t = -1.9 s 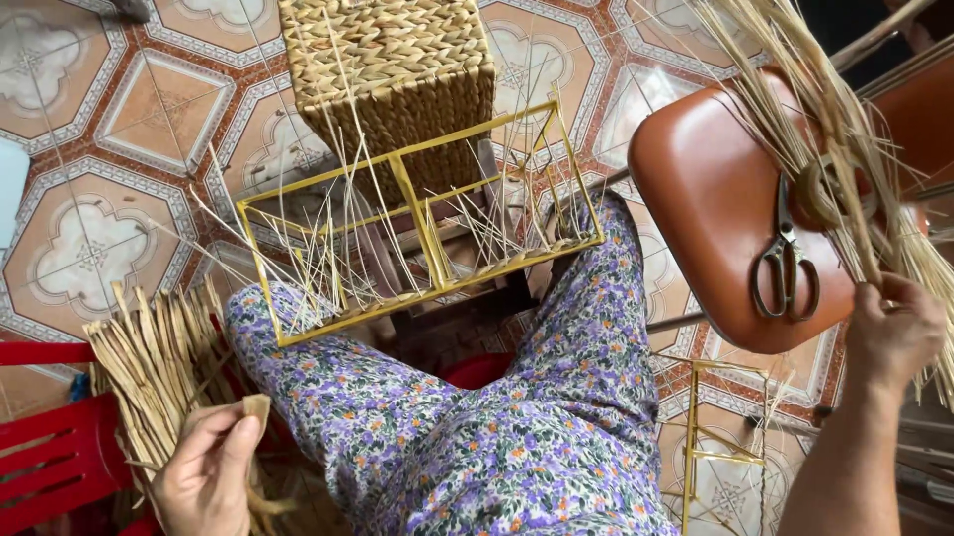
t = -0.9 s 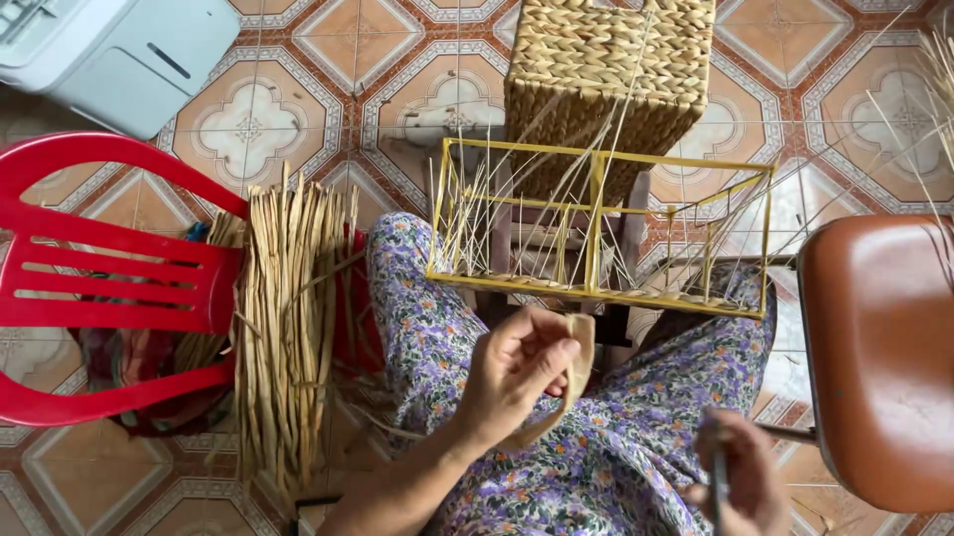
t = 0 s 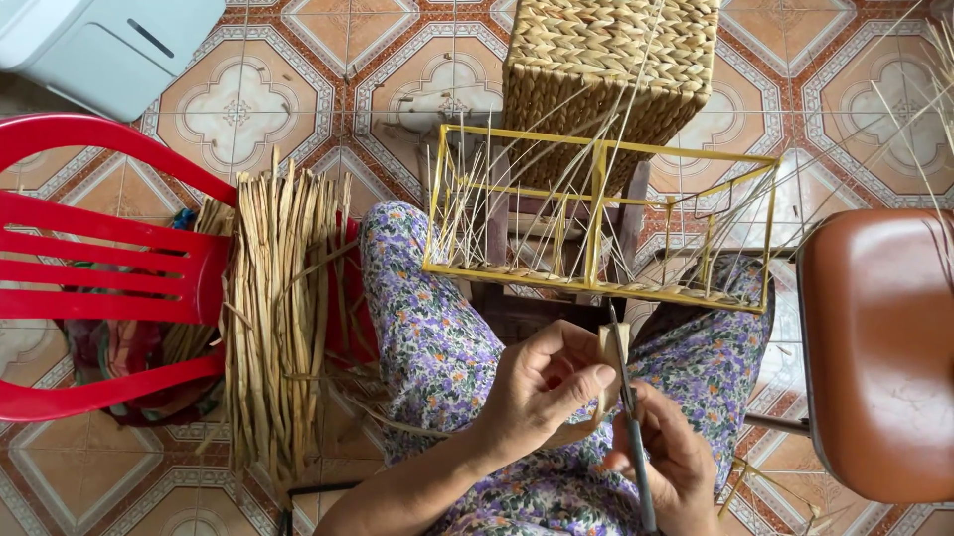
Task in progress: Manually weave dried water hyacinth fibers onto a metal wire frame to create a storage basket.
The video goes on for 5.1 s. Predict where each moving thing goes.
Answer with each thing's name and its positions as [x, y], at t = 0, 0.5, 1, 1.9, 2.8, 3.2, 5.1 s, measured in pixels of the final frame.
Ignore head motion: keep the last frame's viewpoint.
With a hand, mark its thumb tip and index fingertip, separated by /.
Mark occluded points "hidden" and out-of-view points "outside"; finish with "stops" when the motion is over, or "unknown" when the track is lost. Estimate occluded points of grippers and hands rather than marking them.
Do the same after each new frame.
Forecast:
metal scissors with dark handles: [630, 414] [739, 415] [723, 412] [710, 417] [719, 422] [732, 432] hidden
flat dried water hyacinth strip: [578, 429] [586, 369] [545, 379] [541, 374] [559, 369] [578, 373] [583, 391]
left hand: [603, 375]/[602, 359] [579, 367]/[585, 357] [580, 393]/[591, 359] [575, 379]/[564, 353] [597, 385]/[610, 267] [618, 395]/[628, 256] [452, 340]/[449, 340]
right hand: [611, 463]/[639, 385] [738, 489]/[741, 389] [754, 484]/[728, 391] [753, 496]/[718, 389] [757, 493]/[723, 397] [776, 495]/[748, 407] [812, 395]/[810, 375]

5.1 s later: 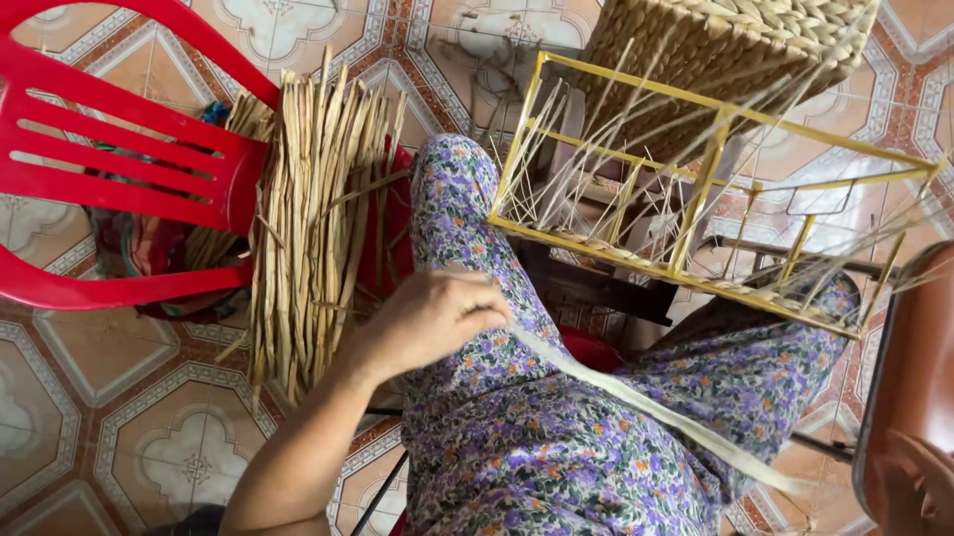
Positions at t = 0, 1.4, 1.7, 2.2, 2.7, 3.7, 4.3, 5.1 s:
flat dried water hyacinth strip: [648, 406] [644, 387] [638, 383] [629, 364] [611, 362] [599, 333] [510, 386] outside
left hand: [508, 319]/[504, 317] [514, 172]/[500, 130] [482, 225]/[482, 193] [506, 231]/[498, 198] [504, 231]/[494, 201] [452, 206]/[465, 209] [493, 229]/[495, 220] [495, 235]/[489, 229]
right hand: [873, 445]/[875, 423] [591, 336]/[574, 343] [568, 317]/[550, 325] [543, 288]/[525, 297] [529, 265]/[509, 272] [517, 257]/[507, 256] [511, 431]/[502, 402] outside

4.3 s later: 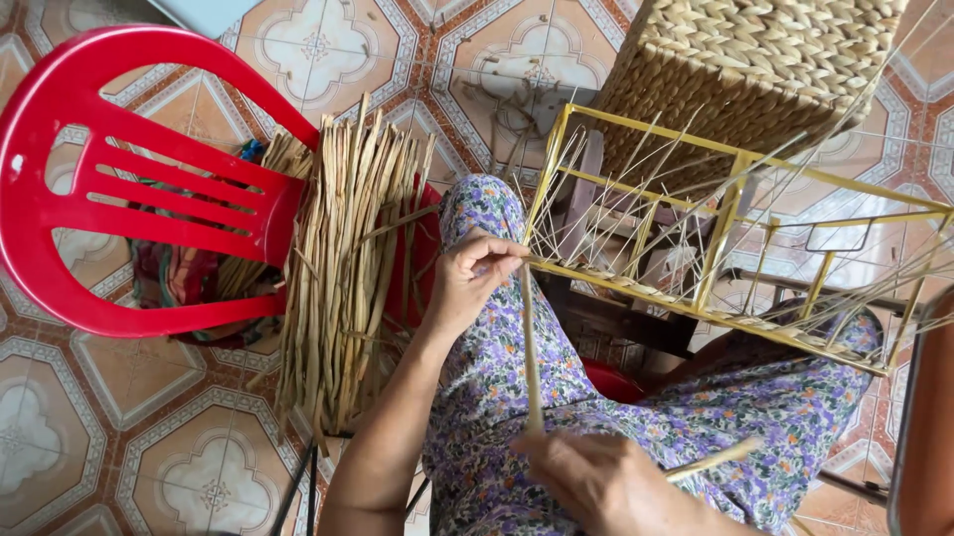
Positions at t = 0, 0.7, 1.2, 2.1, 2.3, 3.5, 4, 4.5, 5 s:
flat dried water hyacinth strip: [535, 417] [643, 41] [593, 73] [533, 178] [524, 182] [592, 182] [523, 306] [546, 398] [607, 398]
left hand: [516, 260]/[518, 251] [519, 266]/[512, 260] [524, 262]/[521, 256] [513, 262]/[521, 240] [518, 263]/[518, 239] [528, 252]/[523, 252] [528, 250]/[526, 238] [524, 251]/[519, 229] [529, 278]/[551, 244]
right hand: [538, 463]/[529, 434] outside unknown

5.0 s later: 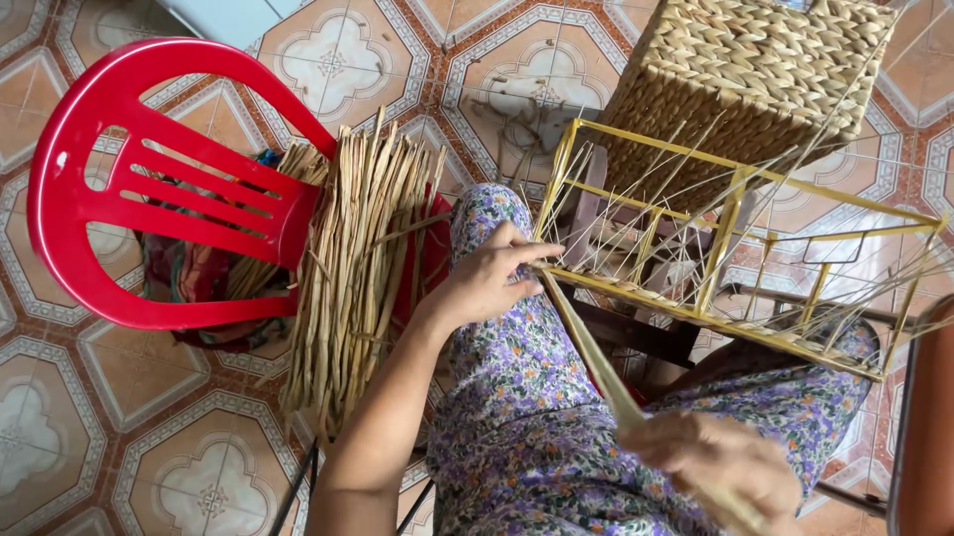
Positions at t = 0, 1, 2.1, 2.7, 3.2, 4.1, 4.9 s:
flat dried water hyacinth strip: [614, 395] [640, 115] [587, 218] [606, 200] [588, 176] [578, 390] [531, 399]
left hand: [538, 282]/[560, 250] [551, 271]/[544, 268] [546, 275]/[548, 260] [550, 267]/[545, 259] [547, 247]/[543, 250] [545, 248]/[534, 248] [535, 240]/[536, 245]
right hand: [667, 486]/[647, 464] outside/[676, 5] [581, 184]/[576, 185] [730, 151]/[716, 122] [560, 291]/[561, 267] [559, 354]/[547, 328] [540, 467]/[528, 447]

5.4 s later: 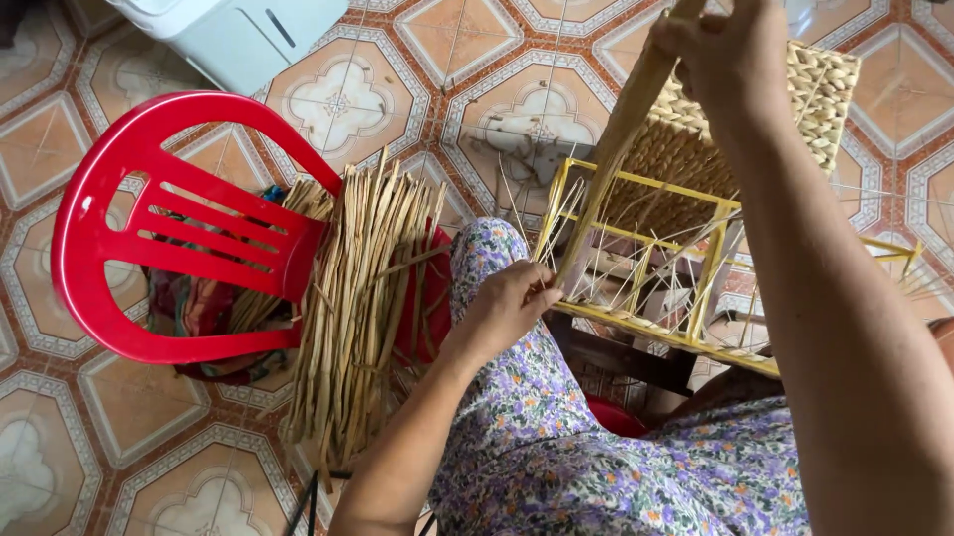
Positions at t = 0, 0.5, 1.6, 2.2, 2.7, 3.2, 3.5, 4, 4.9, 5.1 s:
flat dried water hyacinth strip: [629, 119] [623, 145] [588, 211] [597, 215] [599, 212] [574, 388] [560, 406] [741, 375] [652, 157] [654, 143]
left hand: [561, 298]/[550, 295] [563, 287]/[554, 281] [560, 287]/[556, 276] [564, 279]/[554, 289] [558, 276]/[547, 279] [560, 272]/[548, 273] [563, 275]/[549, 275] [550, 273]/[545, 276] [572, 301]/[572, 297] [570, 294]/[575, 292]
right hand: [660, 28]/[678, 6] [648, 99]/[646, 99] [566, 237]/[572, 233] [587, 357]/[588, 325] [569, 376]/[566, 364] outside [564, 379]/[550, 357] [820, 402]/[798, 388] [687, 60]/[685, 64] unknown

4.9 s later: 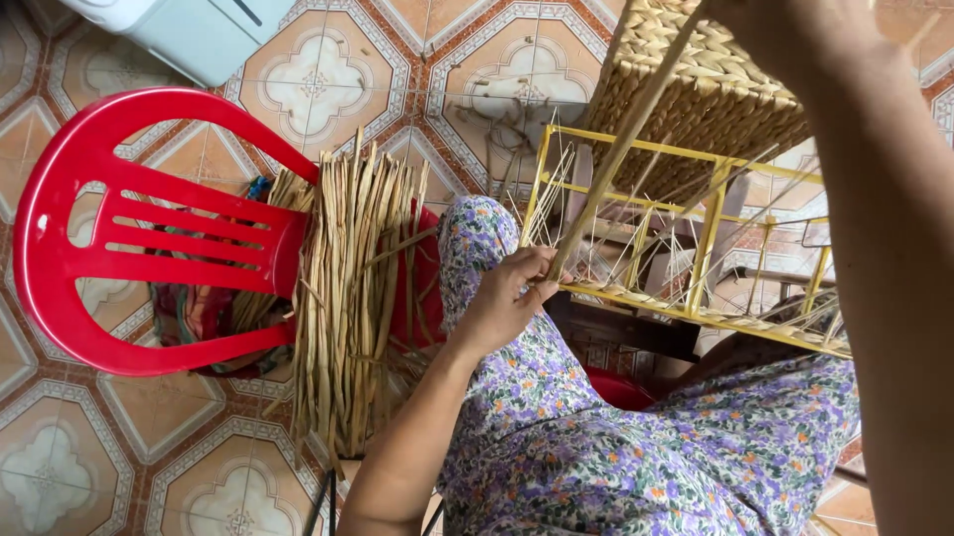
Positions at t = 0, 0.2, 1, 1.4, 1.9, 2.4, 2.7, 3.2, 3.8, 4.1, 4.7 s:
flat dried water hyacinth strip: [634, 122] [635, 106] [603, 200] [594, 197] [571, 190] [598, 193] [588, 193] [590, 196] [553, 402] [605, 427] [652, 393]
left hand: [559, 285]/[560, 281] [556, 277]/[562, 275] [564, 284]/[556, 272] [564, 284]/[548, 270] [560, 285]/[547, 266] [548, 286]/[545, 276] [549, 264]/[539, 274] [547, 262]/[537, 270] [554, 258]/[538, 269] [547, 260]/[548, 259] [539, 258]/[547, 265]

